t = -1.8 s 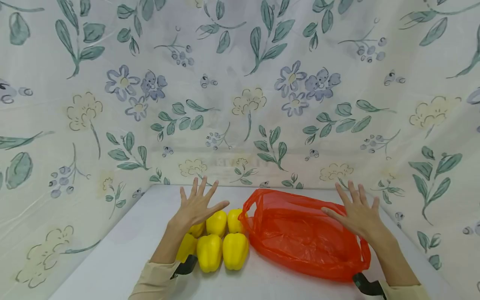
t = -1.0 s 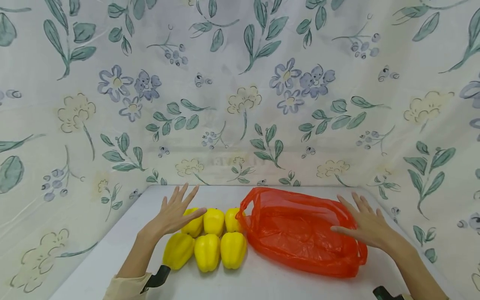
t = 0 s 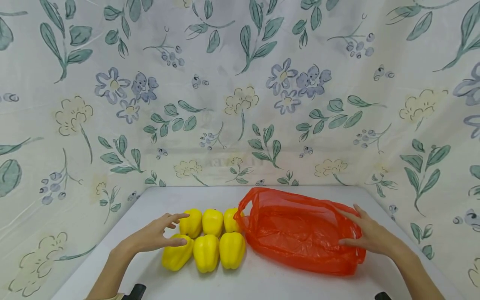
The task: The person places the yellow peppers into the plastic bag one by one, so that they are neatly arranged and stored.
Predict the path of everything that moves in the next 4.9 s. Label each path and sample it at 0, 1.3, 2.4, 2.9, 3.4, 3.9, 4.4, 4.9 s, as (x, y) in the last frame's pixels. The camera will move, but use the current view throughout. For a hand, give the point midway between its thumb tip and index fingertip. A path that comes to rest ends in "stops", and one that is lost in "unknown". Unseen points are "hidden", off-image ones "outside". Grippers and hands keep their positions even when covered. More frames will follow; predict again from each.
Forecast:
yellow bell pepper: (177, 253) (178, 251) (182, 248) (184, 234) (207, 219) (235, 206) (265, 201) (288, 207)
left hand: (182, 228) (171, 249) (173, 246) (176, 233) (198, 219) (227, 207) (257, 201) (279, 207)

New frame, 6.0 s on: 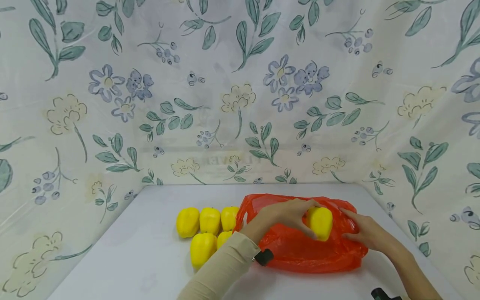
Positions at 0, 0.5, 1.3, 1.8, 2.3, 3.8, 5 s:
left hand: (315, 223) (318, 222) (318, 220) (318, 216) (309, 222) (204, 237) (198, 249)

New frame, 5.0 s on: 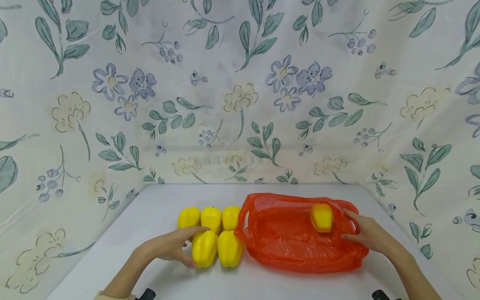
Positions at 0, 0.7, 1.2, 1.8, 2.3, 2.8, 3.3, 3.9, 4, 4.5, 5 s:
yellow bell pepper: (204, 249) (202, 246) (201, 234) (218, 216) (244, 208) (276, 208) (287, 214) (297, 219) (297, 221) (299, 219) (300, 217)
left hand: (199, 248) (196, 244) (196, 233) (212, 216) (238, 208) (269, 209) (283, 214) (293, 220) (294, 222) (295, 219) (296, 217)

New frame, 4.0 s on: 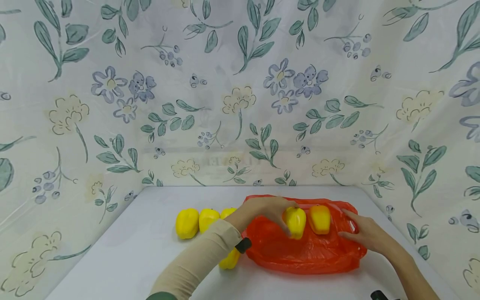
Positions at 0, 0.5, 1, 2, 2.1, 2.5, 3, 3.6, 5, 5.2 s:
yellow bell pepper: (229, 259) (229, 259) (229, 259) (229, 259) (229, 259) (229, 259) (229, 259) (229, 259) (236, 249) (236, 250)
left hand: (292, 223) (294, 220) (294, 218) (295, 215) (295, 214) (295, 214) (291, 215) (263, 215) (224, 247) (225, 247)

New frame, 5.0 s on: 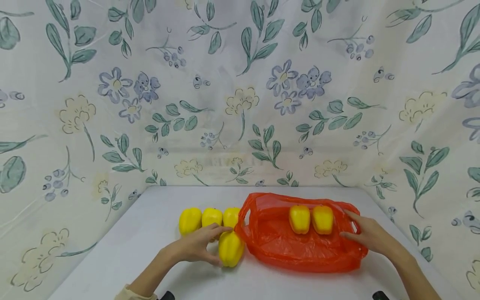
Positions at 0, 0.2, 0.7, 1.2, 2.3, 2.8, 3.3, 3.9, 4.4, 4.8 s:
yellow bell pepper: (231, 249) (232, 250) (231, 250) (231, 248) (220, 220) (230, 206) (258, 206) (275, 211) (279, 217) (278, 219)
left hand: (223, 247) (225, 248) (225, 249) (225, 248) (213, 222) (223, 208) (251, 207) (269, 212) (275, 218) (275, 219)

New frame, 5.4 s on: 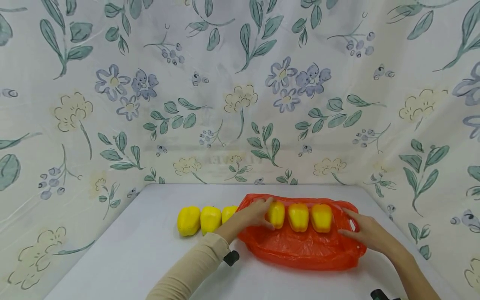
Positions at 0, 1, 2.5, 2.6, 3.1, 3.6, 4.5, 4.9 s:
yellow bell pepper: (188, 221) (188, 221) (190, 218) (191, 217) (186, 212) (189, 202) (234, 191) (261, 194)
left hand: (271, 215) (197, 209) (184, 219) (184, 219) (180, 213) (183, 202) (228, 192) (257, 195)

